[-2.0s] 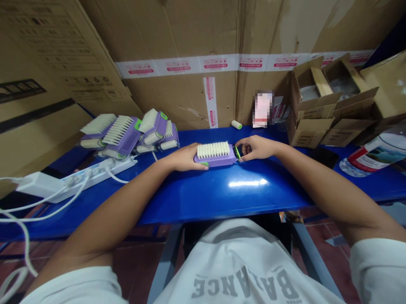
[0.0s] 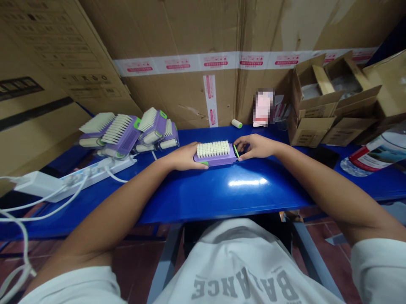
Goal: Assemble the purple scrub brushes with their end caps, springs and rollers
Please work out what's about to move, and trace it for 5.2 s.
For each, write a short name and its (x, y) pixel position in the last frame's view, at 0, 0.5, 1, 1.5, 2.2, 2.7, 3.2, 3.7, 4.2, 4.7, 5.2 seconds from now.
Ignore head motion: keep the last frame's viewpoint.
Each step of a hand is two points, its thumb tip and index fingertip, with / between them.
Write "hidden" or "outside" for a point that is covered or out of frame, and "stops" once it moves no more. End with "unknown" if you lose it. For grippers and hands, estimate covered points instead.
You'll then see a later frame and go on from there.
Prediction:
right hand: (238, 162)/(232, 149) (238, 162)/(232, 149) (237, 162)/(230, 148) (237, 162)/(231, 148) (235, 145)/(239, 143) (232, 155)/(236, 145) (232, 156)/(234, 146) (233, 156)/(239, 153) (234, 154)/(242, 159) stops

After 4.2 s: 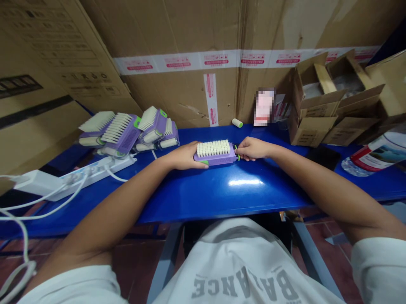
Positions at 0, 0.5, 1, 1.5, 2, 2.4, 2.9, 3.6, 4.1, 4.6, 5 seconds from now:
right hand: (234, 154)/(242, 159) (234, 154)/(242, 158) (234, 152)/(241, 158) (234, 153)/(241, 158) (233, 153)/(240, 158) (233, 153)/(240, 158) (236, 152)/(239, 157) (237, 156)/(240, 159) (236, 157)/(240, 159) (232, 154)/(237, 155) (232, 147)/(237, 152)

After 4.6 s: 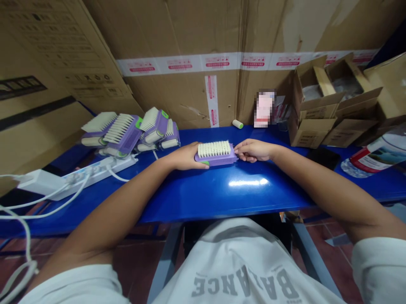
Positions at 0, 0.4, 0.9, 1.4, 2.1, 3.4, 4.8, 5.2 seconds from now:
purple scrub brush with white bristles: (216, 154) (216, 154) (215, 153) (215, 153) (218, 148) (211, 140) (217, 145) (211, 140)
left hand: (208, 168)/(210, 148) (208, 168)/(209, 148) (209, 168)/(209, 148) (208, 168)/(208, 148) (207, 159)/(205, 138) (204, 149)/(198, 129) (206, 153)/(203, 133) (204, 151)/(199, 131)
right hand: (232, 155)/(238, 156) (233, 148)/(237, 153) (232, 143)/(234, 153) (233, 136)/(233, 153) (246, 131)/(232, 155) (255, 139)/(226, 147) (255, 141)/(229, 155) (255, 127)/(232, 141)

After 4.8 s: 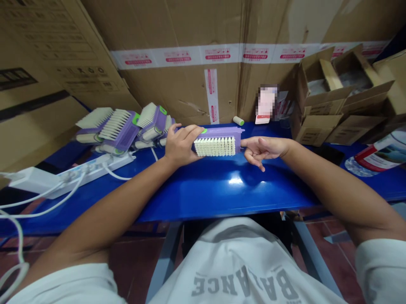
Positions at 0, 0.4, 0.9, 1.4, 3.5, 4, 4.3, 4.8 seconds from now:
purple scrub brush with white bristles: (217, 142) (211, 137) (213, 139) (212, 138) (205, 137) (212, 136) (213, 139) (214, 146)
left hand: (205, 151)/(202, 130) (203, 148)/(199, 127) (205, 151)/(201, 130) (208, 151)/(200, 129) (207, 153)/(197, 122) (209, 153)/(203, 131) (209, 154)/(203, 137) (209, 160)/(204, 141)
right hand: (257, 138)/(229, 153) (257, 123)/(232, 138) (257, 129)/(229, 143) (257, 128)/(229, 142) (253, 130)/(236, 132) (243, 141)/(240, 125) (240, 141)/(241, 122) (236, 132)/(236, 120)

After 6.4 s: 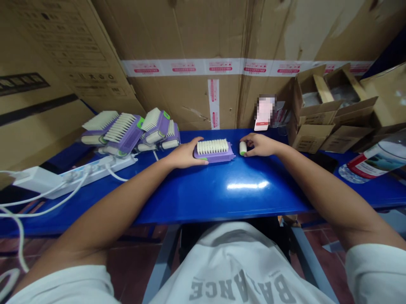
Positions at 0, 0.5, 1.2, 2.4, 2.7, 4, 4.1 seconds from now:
white roller with green ends: (243, 149) (240, 152) (238, 153) stops
left hand: (207, 164)/(203, 138) (207, 166)/(205, 148) stops
right hand: (243, 156)/(238, 143) (242, 162)/(235, 149) (239, 162)/(231, 150) (236, 164)/(228, 149) (237, 165)/(228, 149) (235, 164)/(233, 152) (236, 164)/(233, 152)

